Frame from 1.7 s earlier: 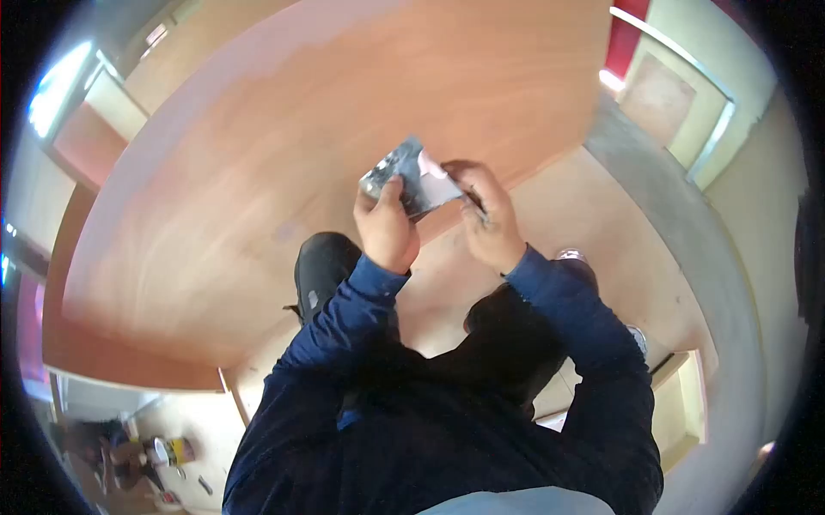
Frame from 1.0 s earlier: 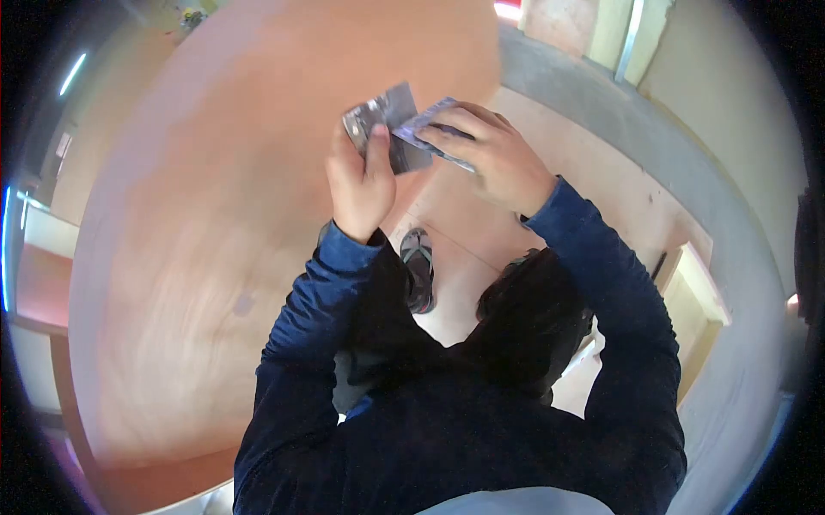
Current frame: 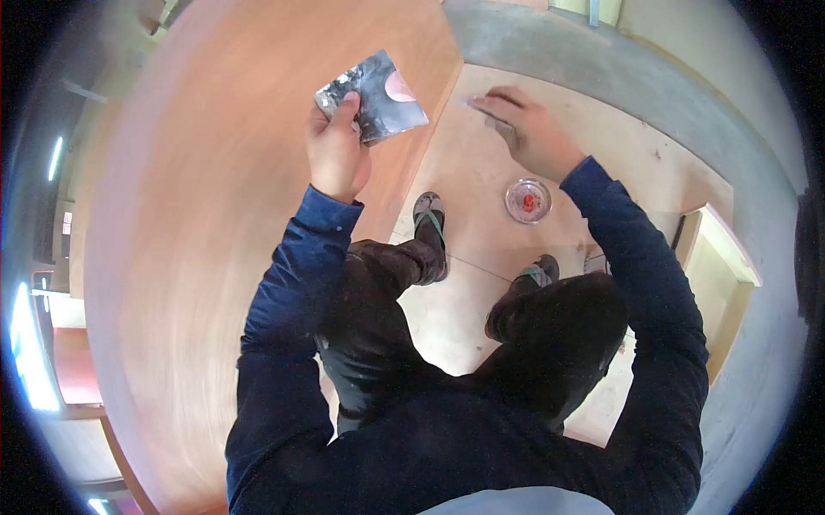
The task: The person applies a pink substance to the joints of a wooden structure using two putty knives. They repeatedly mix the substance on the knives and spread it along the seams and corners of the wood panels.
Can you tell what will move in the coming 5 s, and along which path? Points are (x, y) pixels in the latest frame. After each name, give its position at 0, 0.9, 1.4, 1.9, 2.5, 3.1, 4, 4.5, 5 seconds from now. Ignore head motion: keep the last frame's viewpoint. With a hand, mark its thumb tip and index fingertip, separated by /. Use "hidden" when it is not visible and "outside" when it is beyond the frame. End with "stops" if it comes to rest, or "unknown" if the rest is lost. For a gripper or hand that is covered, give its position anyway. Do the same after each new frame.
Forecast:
wide dark metal putty knife: (374, 100) (268, 124) (243, 123) (245, 119) (263, 109) (259, 108) (265, 100) (247, 115) (251, 112)
smaller metal putty knife: (490, 113) (447, 139) (427, 137) (433, 135) (432, 122) (434, 111) (439, 107) (425, 97) (432, 87)
left hand: (353, 96)/(355, 83) (252, 126)/(250, 117) (239, 129)/(237, 117) (238, 123)/(245, 111) (259, 108)/(264, 95) (255, 105)/(259, 94) (263, 99)/(265, 89) (244, 111)/(246, 102) (247, 108)/(252, 95)
right hand: (503, 126)/(472, 104) (449, 140)/(446, 137) (430, 139)/(429, 137) (433, 137)/(433, 137) (434, 125)/(432, 125) (435, 114)/(435, 115) (437, 113)/(434, 110) (424, 105)/(427, 102) (423, 97)/(426, 97)

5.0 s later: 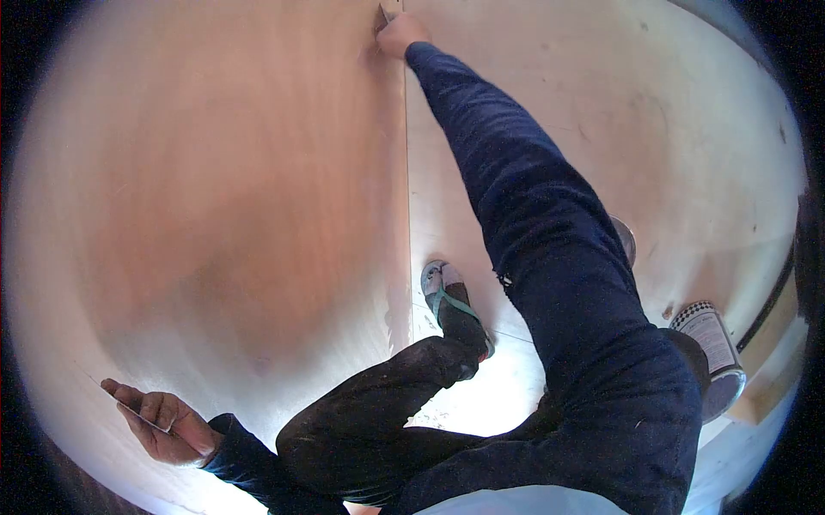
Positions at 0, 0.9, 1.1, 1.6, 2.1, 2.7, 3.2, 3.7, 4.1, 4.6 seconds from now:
wide dark metal putty knife: (129, 407) (206, 312) (174, 343) (158, 362) (151, 387) (252, 300) (244, 303) (273, 291) (210, 244) (72, 159)
smaller metal putty knife: (388, 13) (268, 279) (413, 91) (397, 5) (396, 134) (393, 188) (349, 300) (433, 191) (374, 162) (132, 151)
left hand: (123, 412)/(107, 379) (170, 338)/(179, 293) (148, 370)/(150, 318) (140, 369)/(142, 339) (131, 388)/(124, 342) (209, 313)/(223, 282) (224, 308)/(223, 279) (252, 304)/(240, 275) (184, 261)/(172, 231) (62, 193)/(69, 151)
right hand: (377, 38)/(385, 32) (312, 315)/(262, 289) (415, 105)/(396, 71) (412, 24)/(389, 3) (422, 145)/(390, 120) (400, 219)/(370, 190) (349, 306)/(300, 275) (479, 200)/(411, 179) (421, 182)/(338, 152) (280, 185)/(94, 168)

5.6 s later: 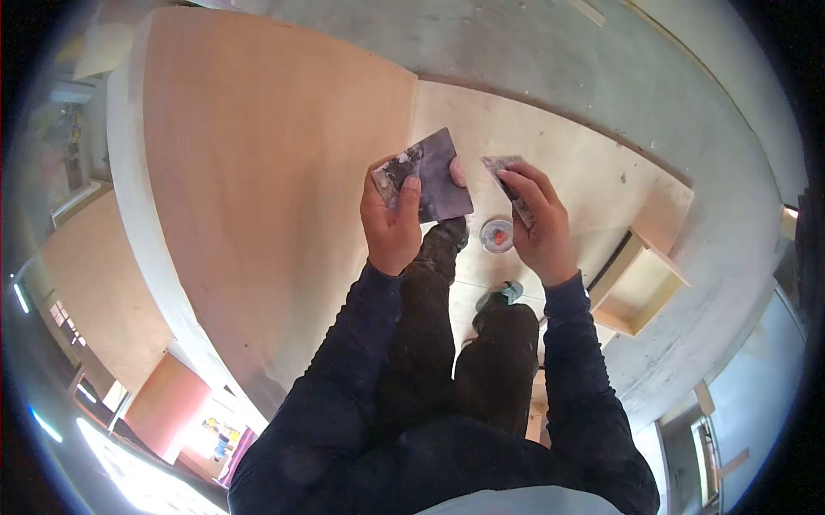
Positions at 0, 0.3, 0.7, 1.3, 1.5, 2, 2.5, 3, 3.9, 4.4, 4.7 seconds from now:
wide dark metal putty knife: (425, 178) (393, 133) (393, 75) (457, 61) (454, 74) (422, 121) (423, 115) (414, 146) (422, 142) stops
smaller metal putty knife: (508, 183) (440, 135) (476, 43) (508, 19) (479, 55) (473, 110) (431, 107) (423, 107) (420, 110) (424, 111) (414, 96)
left hand: (410, 179)/(404, 161) (386, 140)/(376, 123) (380, 88)/(371, 71) (449, 73)/(433, 69) (453, 78)/(437, 77) (418, 131)/(406, 132) (417, 118)/(405, 114) (410, 150)/(396, 148) (416, 146)/(404, 142) (416, 139)/(404, 136) (417, 139)/(405, 136)
right hand: (517, 204)/(504, 174) (466, 169)/(436, 141) (488, 53)/(468, 36) (532, 29)/(495, 19) (515, 62)/(476, 57) (484, 117)/(466, 112) (435, 102)/(426, 100) (424, 107)/(419, 101) (421, 114)/(416, 107) (427, 116)/(421, 110) (417, 107)/(410, 98)

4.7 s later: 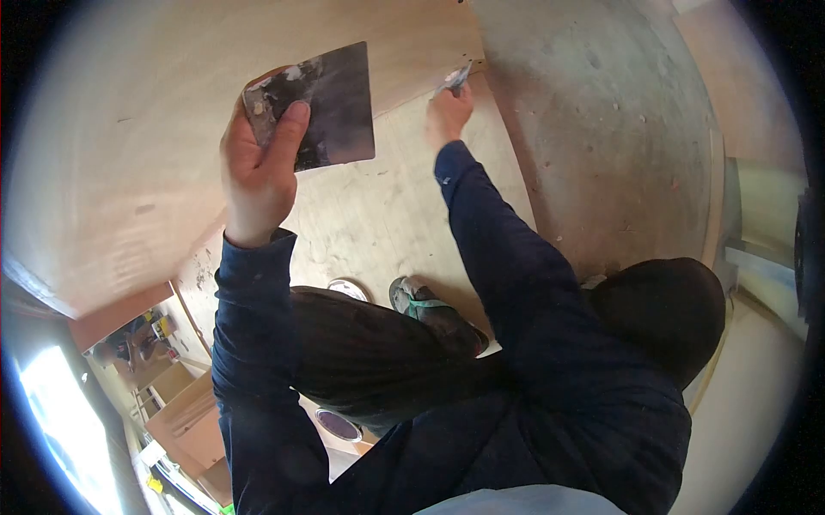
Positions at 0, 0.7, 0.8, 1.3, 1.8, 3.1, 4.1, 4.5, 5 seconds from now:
wide dark metal putty knife: (316, 109) (319, 106) (318, 107) (334, 108) (317, 108) (328, 99) (300, 112) (329, 94) (327, 97)
smaller metal putty knife: (456, 79) (443, 82) (437, 93) (456, 79) (461, 70) (442, 92) (446, 63) (461, 83) (445, 103)
left hand: (295, 103)/(293, 76) (297, 101)/(294, 72) (296, 101)/(292, 73) (308, 103)/(302, 76) (298, 102)/(293, 75) (310, 95)/(305, 69) (283, 110)/(276, 80) (298, 88)/(297, 59) (304, 92)/(301, 64)
right hand: (441, 91)/(450, 75) (437, 94)/(446, 75) (438, 104)/(442, 86) (453, 90)/(455, 70) (455, 79)/(467, 62) (442, 103)/(451, 75) (436, 74)/(454, 54) (452, 93)/(461, 63) (436, 110)/(440, 94)

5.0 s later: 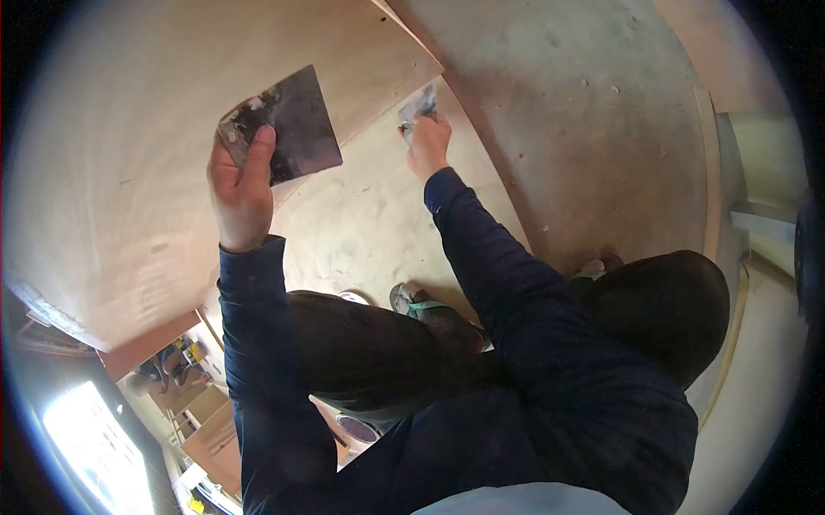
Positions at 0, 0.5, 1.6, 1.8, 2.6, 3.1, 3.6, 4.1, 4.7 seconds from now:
wide dark metal putty knife: (284, 129) (282, 136) (287, 116) (262, 134) (256, 123) (257, 130) (264, 123) (268, 125) (276, 115)
smaller metal putty knife: (419, 107) (393, 117) (339, 98) (304, 125) (372, 165) (378, 132) (398, 106) (433, 82) outside
left hand: (262, 128)/(257, 104) (263, 135)/(257, 111) (270, 123)/(273, 103) (262, 135)/(257, 116) (225, 139)/(223, 118) (230, 142)/(229, 122) (234, 134)/(233, 113) (238, 133)/(239, 114) (245, 125)/(247, 101)
right hand: (411, 116)/(414, 99) (399, 112)/(398, 99) (356, 110)/(320, 71) (335, 131)/(294, 117) (382, 160)/(372, 153) (397, 139)/(395, 131) (415, 105)/(408, 95) (449, 80)/(440, 70) (521, 1)/outside

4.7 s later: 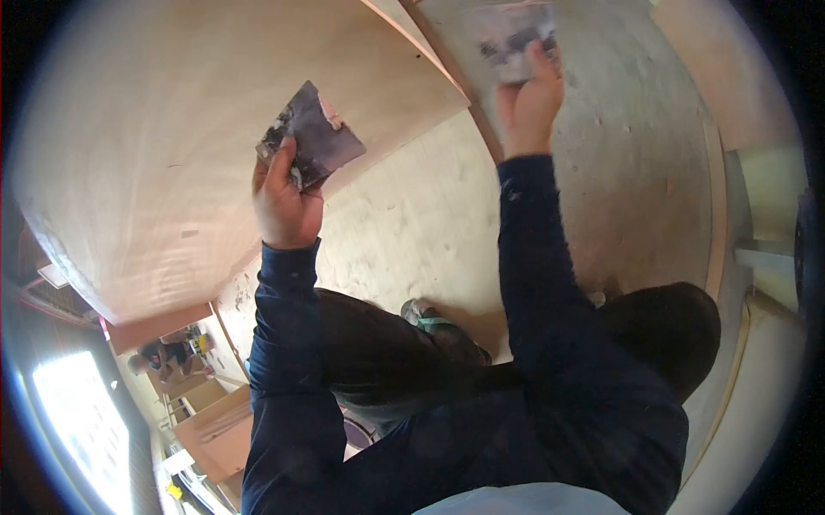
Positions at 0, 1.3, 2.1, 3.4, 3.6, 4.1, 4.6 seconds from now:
wide dark metal putty knife: (312, 136) (313, 174) hidden hidden hidden hidden hidden
smaller metal putty knife: (518, 41) (400, 193) hidden hidden hidden hidden hidden
left hand: (286, 142)/(289, 121) (290, 178)/(268, 167) unknown
right hand: (532, 47)/(536, 26) (404, 192)/(392, 177) unknown

